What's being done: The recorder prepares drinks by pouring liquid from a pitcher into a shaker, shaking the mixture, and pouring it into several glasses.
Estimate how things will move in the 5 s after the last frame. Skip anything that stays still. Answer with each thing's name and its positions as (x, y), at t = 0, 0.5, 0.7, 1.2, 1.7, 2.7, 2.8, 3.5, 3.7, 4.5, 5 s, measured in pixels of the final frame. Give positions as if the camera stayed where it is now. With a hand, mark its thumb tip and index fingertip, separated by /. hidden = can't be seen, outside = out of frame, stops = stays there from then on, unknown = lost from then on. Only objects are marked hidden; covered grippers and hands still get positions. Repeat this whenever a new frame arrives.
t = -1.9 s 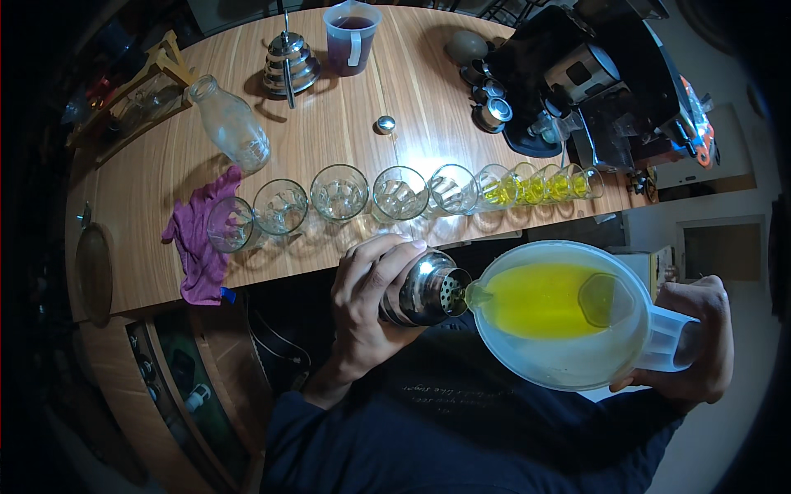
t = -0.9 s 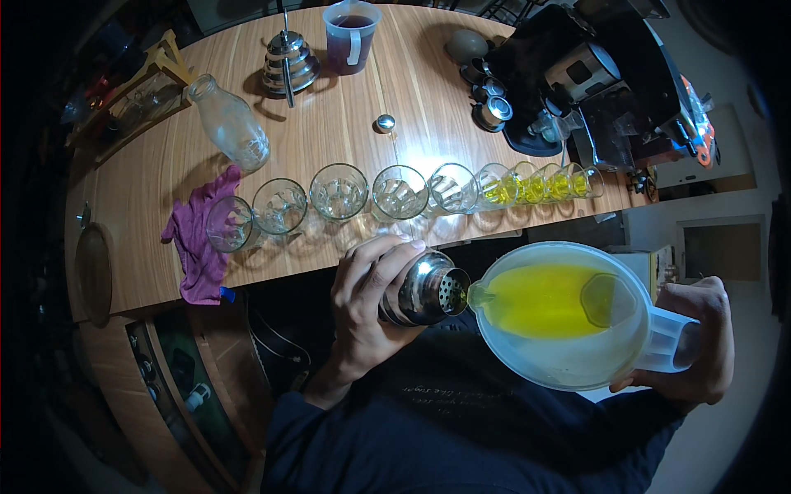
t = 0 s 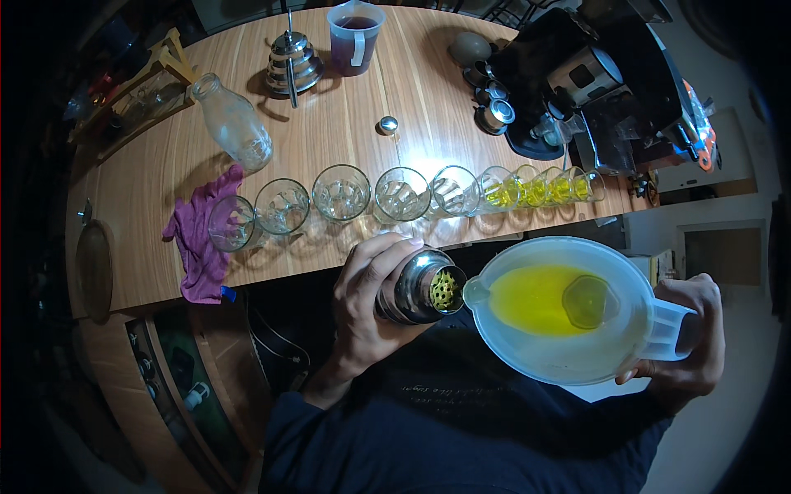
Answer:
steel cocktail shaker: (418, 287) (411, 284) (409, 287) (383, 285) (346, 265) (327, 255) (332, 250) (297, 283) (285, 297) (278, 327) (324, 318)
translucent plastic pitcher of yellow liquid: (564, 310) (590, 227) (590, 155) (496, 67) (464, 79) stops
small steel shaker cap: (388, 125) (388, 125) (388, 125) (388, 125) (388, 125) (388, 125) (388, 125) (351, 86) (273, 303) (270, 334) (338, 320)
left hand: (435, 306)/(414, 242) (438, 311)/(412, 242) (436, 317)/(405, 242) (415, 313)/(371, 238) (385, 298)/(331, 216) (368, 284)/(319, 200) (370, 286)/(321, 201) (337, 316)/(285, 230) (339, 324)/(279, 240) (330, 342)/(277, 263) (368, 355)/(339, 268)
right hand: (606, 376)/(661, 292) (669, 278)/(663, 221) (683, 206)/(657, 177) (547, 65)/(543, 76) (484, 74)/(486, 78) (390, 123)/(384, 102) (383, 128)/(375, 110) (355, 102)/(337, 74) (304, 352)/(251, 260) (299, 409)/(221, 330) (365, 391)/(293, 340)

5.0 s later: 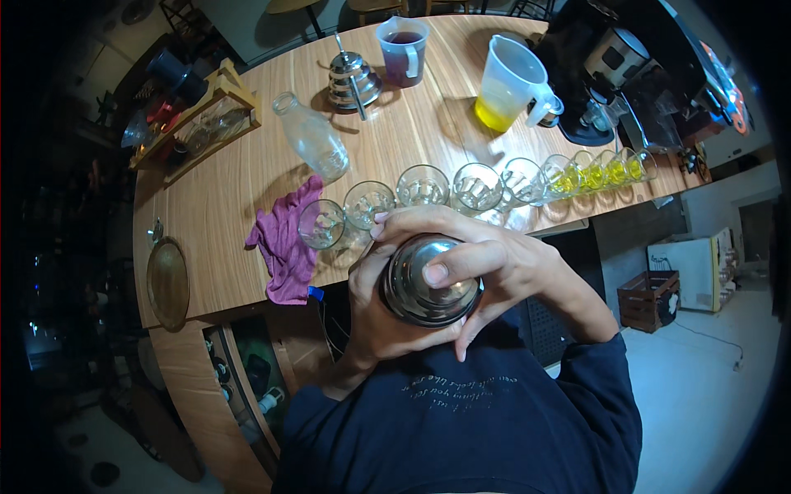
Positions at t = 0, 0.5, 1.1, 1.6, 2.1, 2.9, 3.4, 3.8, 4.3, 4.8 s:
steel cocktail shaker: (426, 284) (555, 252) (634, 247) (672, 273) (637, 309) (589, 283) (679, 239) (612, 277) (708, 224) (618, 280)
small steel shaker cap: (444, 277) (579, 224) (654, 219) (693, 261) hidden hidden (708, 218) (637, 259) (714, 190) (676, 226)
left hand: (462, 323)/(435, 243) (562, 291)/(550, 227) (641, 281)/(597, 191) (607, 296)/(586, 239) (588, 311)/(584, 267) (565, 278)/(557, 251) (587, 273)/(579, 250) (619, 262)/(606, 243) unknown
right hand: (460, 355)/(415, 281) (555, 304)/(576, 222) (635, 293)/(648, 210) (692, 277)/(685, 251) (658, 305)/(641, 285) (612, 268)/(589, 253) (706, 238)/(680, 198) (629, 258)/(618, 253) (720, 205)/(700, 185) (633, 261)/(617, 258)

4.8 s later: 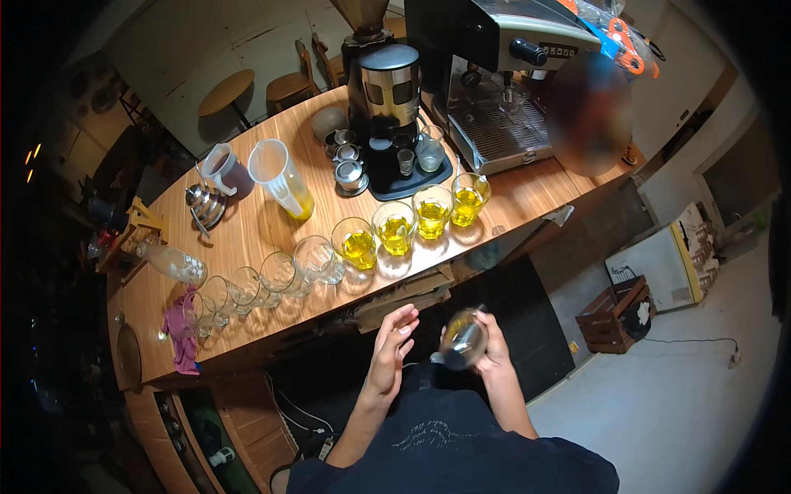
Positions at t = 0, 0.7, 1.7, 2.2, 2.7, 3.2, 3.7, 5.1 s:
steel cocktail shaker: (462, 340) (419, 359) (445, 345) (452, 325) (495, 271) (429, 363) (357, 354) (330, 311)
small steel shaker cap: (487, 262) (447, 332) (470, 303) (485, 285) (541, 217) (429, 343) hidden (363, 309)
left hand: (404, 328)/(411, 307) (354, 330)/(369, 308) (351, 326)/(371, 308) (384, 333)/(400, 309) (424, 339)/(431, 314) (448, 396)/(411, 329) (396, 353)/(345, 328) (355, 333)/(320, 287)
right hand: (477, 314)/(462, 314) (434, 330)/(425, 327) (458, 319)/(424, 318) (475, 307)/(471, 285) (527, 250)/(507, 215) (420, 393)/(423, 333) (345, 363)/(357, 330) (356, 311)/(349, 287)

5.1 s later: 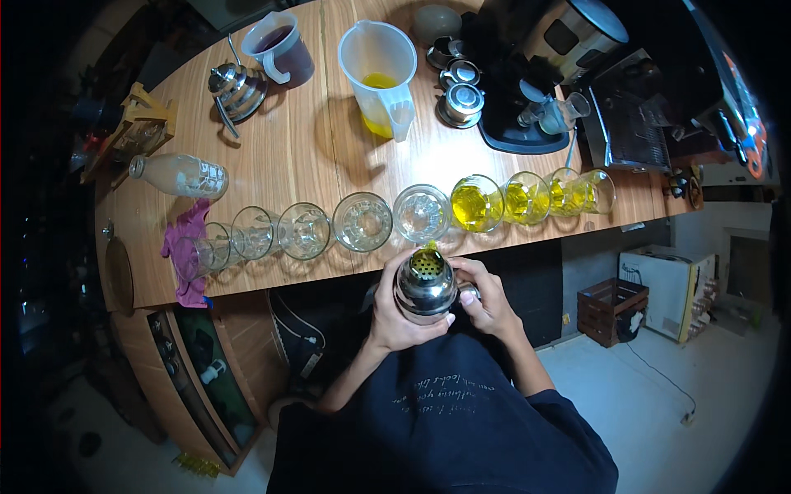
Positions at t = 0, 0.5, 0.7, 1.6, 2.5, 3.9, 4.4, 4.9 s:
steel cocktail shaker: (425, 285) (435, 284) (439, 289) (437, 303) (430, 296) (379, 303) (373, 295) (377, 300)
small steel shaker cap: (467, 291) (477, 286) (482, 290) (480, 298) (476, 293) (421, 289) (417, 281) (420, 283)
left hand: (451, 318)/(417, 251) (467, 315)/(434, 261) (469, 318)/(438, 264) (443, 310)/(433, 272) (430, 301)/(436, 271) (387, 310)/(381, 267) (346, 272)/(389, 273) (344, 281)/(389, 280)
right hand: (458, 292)/(451, 257) (466, 289)/(460, 270) (467, 291)/(465, 275) (463, 296)/(468, 282) (457, 290)/(465, 278) (413, 289)/(415, 282) (399, 272)/(410, 274) (397, 276)/(409, 274)

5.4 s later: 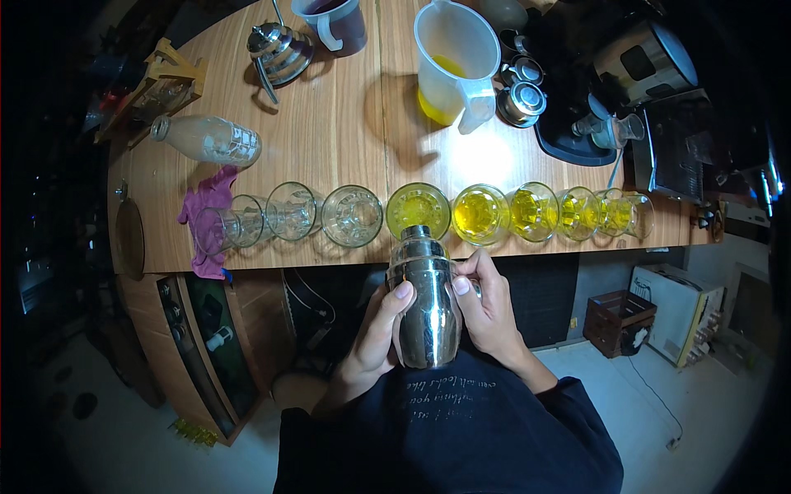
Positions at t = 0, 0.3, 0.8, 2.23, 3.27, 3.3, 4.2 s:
steel cocktail shaker: (424, 299) (423, 298) (421, 296) (360, 301) (353, 297) (354, 297) (363, 298)
small steel shaker cap: (471, 287) (471, 286) (471, 287) (411, 289) (405, 293) (405, 292) (414, 292)
left hand: (407, 283)/(437, 275) (406, 280)/(435, 272) (407, 279)/(435, 270) (339, 289)/(369, 266) (332, 288)/(366, 268) (332, 287)/(366, 267) (340, 295)/(368, 270)
right hand: (451, 279)/(460, 277) (451, 280)/(460, 277) (451, 277)/(459, 276) (388, 279)/(400, 278) (382, 285)/(401, 280) (382, 284)/(401, 278) (392, 288)/(406, 279)

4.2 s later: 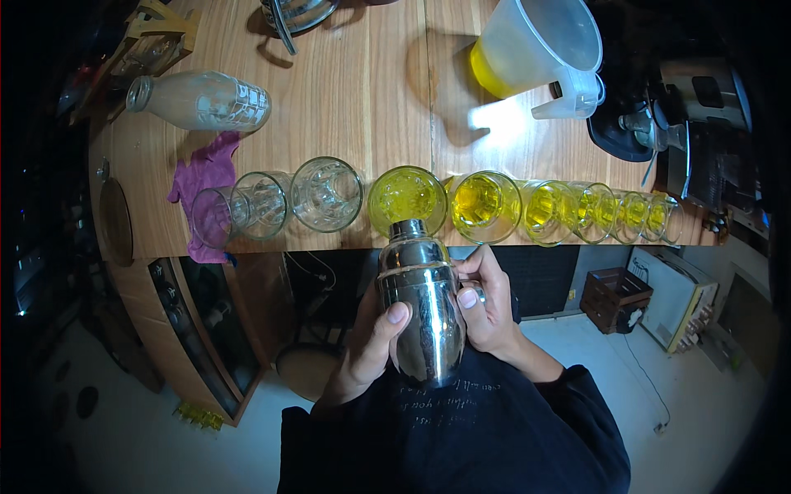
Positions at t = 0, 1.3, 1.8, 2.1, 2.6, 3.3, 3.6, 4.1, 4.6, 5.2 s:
steel cocktail shaker: (421, 304) (333, 278) (342, 288) (342, 290) (338, 283) (318, 263) (315, 257) (304, 238) (312, 245) (288, 279)
small steel shaker cap: (473, 293) hidden hidden hidden hidden hidden hidden (397, 125) (389, 79) (357, 75)
left hand: (400, 305)/(419, 265) (301, 253)/(355, 239) (308, 263)/(359, 253) (298, 262)/(362, 254) (282, 251)/(364, 252) (269, 226)/(335, 218) (271, 220)/(328, 216) (263, 208)/(334, 220) (271, 209)/(340, 221) (241, 233)/(320, 238)
right hand: (452, 291)/(460, 275) (374, 249)/(385, 257) (372, 258)/(385, 261) (371, 259)/(387, 259) (366, 252)/(385, 251) (353, 226)/(372, 220) (347, 223)/(366, 219) (379, 154)/(396, 118) (386, 101)/(382, 74) (516, 63)/(549, 18)

